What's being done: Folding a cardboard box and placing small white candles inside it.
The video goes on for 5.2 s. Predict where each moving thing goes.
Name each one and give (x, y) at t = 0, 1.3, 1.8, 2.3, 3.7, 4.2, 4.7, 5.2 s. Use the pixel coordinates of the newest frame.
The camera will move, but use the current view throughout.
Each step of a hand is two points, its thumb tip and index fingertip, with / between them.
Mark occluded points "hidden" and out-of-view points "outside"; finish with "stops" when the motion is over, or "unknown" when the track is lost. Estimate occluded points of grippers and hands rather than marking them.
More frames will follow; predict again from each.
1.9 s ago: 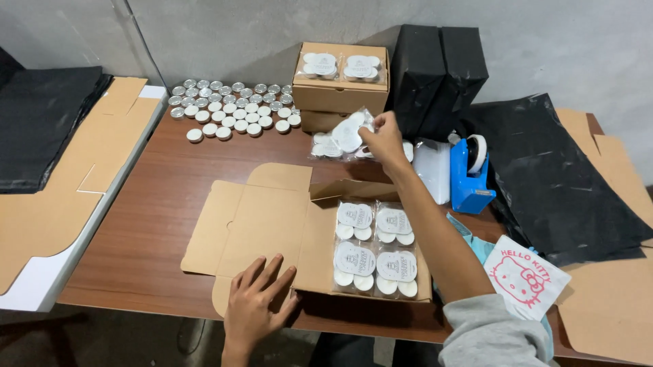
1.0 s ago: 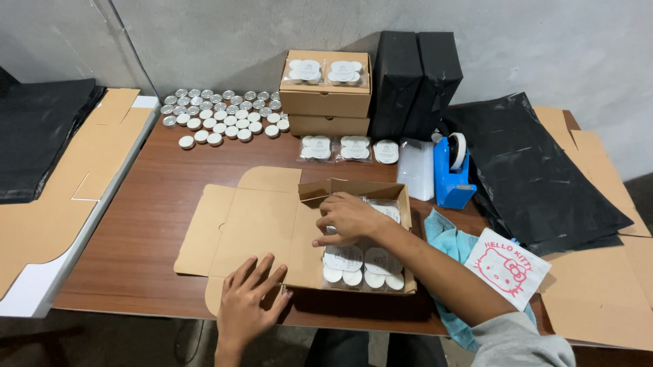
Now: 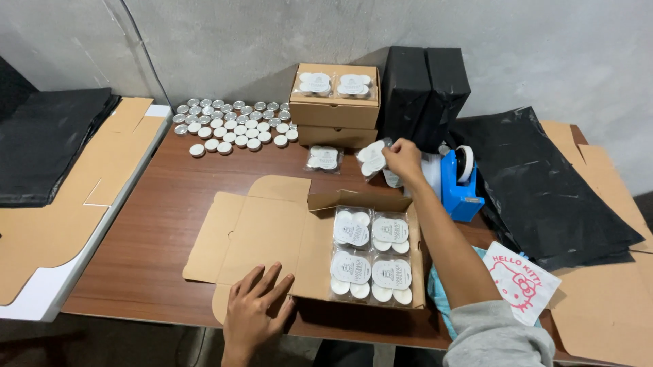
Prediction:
cardboard mailer box: (342, 251) (342, 251) (342, 251) (342, 251) (342, 251) (337, 271) (342, 278) (345, 276)
plastic pack of white candles: (352, 227) (352, 227) (352, 227) (352, 227) (352, 227) (361, 250) (358, 261) (360, 262)
plastic pack of white candles: (372, 158) (392, 278) (392, 278) (392, 278) (392, 278) (348, 319) (348, 324) (346, 325)
plastic pack of white candles: (323, 158) (323, 158) (344, 162) (383, 218) hidden (388, 284) (388, 293) (389, 297)
left hand: (291, 300)/(292, 277) (291, 300)/(292, 277) (291, 300)/(292, 277) (291, 300)/(293, 277) (293, 303)/(293, 276) (257, 278)/(244, 264) (303, 284)/(300, 274) (287, 281)/(302, 273)
right hand: (386, 151)/(391, 156) (345, 161)/(349, 165) (353, 159)/(353, 161) (391, 204)/(373, 197) (347, 255)/(338, 222) (389, 245)/(380, 229) (374, 217)/(359, 233) (376, 211)/(369, 226)

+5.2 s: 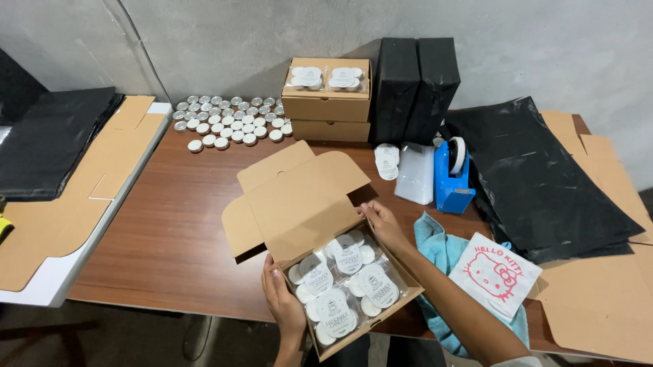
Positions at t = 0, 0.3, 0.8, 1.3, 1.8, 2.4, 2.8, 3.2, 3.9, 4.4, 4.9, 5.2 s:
cardboard mailer box: (335, 268) (336, 255) (354, 226) (352, 225) (355, 234) (360, 241) (362, 248) (358, 237) (354, 236) (351, 236) (346, 226) (345, 200)
plastic pack of white candles: (348, 254) (355, 244) (369, 221) (367, 220) (368, 224) hidden hidden hidden hidden hidden hidden hidden
plastic pack of white candles: (333, 315) (329, 298) (328, 257) (326, 256) (328, 259) (333, 262) hidden hidden hidden hidden hidden hidden
plastic pack of white candles: (374, 287) (374, 278) (375, 255) (374, 254) (375, 257) (376, 260) hidden hidden hidden hidden hidden hidden
left hand: (274, 272)/(290, 264) (279, 252)/(263, 248) (304, 216)/(303, 203) (314, 224)/(302, 211) (319, 230)/(301, 216) (316, 257)/(293, 197) (306, 298)/(297, 232) (312, 259)/(305, 230) (322, 284)/(314, 260) (328, 277)/(330, 268) (316, 269)/(317, 255) (318, 239)/(317, 226)
right hand: (364, 204)/(358, 219) (372, 196)/(376, 187) (396, 206)/(394, 189) (405, 206)/(392, 205) (394, 227)/(396, 211) (400, 274)/(414, 186) (417, 292)/(397, 229) (402, 251)/(408, 224) (395, 281)/(402, 253) (391, 273)/(387, 254) (391, 268)/(377, 244) (389, 240)/(372, 216)

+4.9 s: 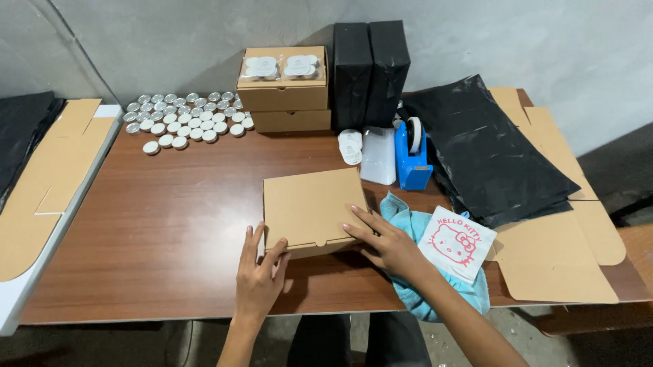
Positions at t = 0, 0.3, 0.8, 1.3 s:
cardboard mailer box: (315, 212) (313, 187) (314, 171) (296, 182)
left hand: (288, 256)/(287, 243) (287, 227)/(284, 214) (282, 203)/(280, 195) (257, 213)/(257, 207)
right hand: (361, 246)/(344, 225) (357, 221)/(339, 199) (425, 192)/(434, 180) (470, 202)/(480, 192)

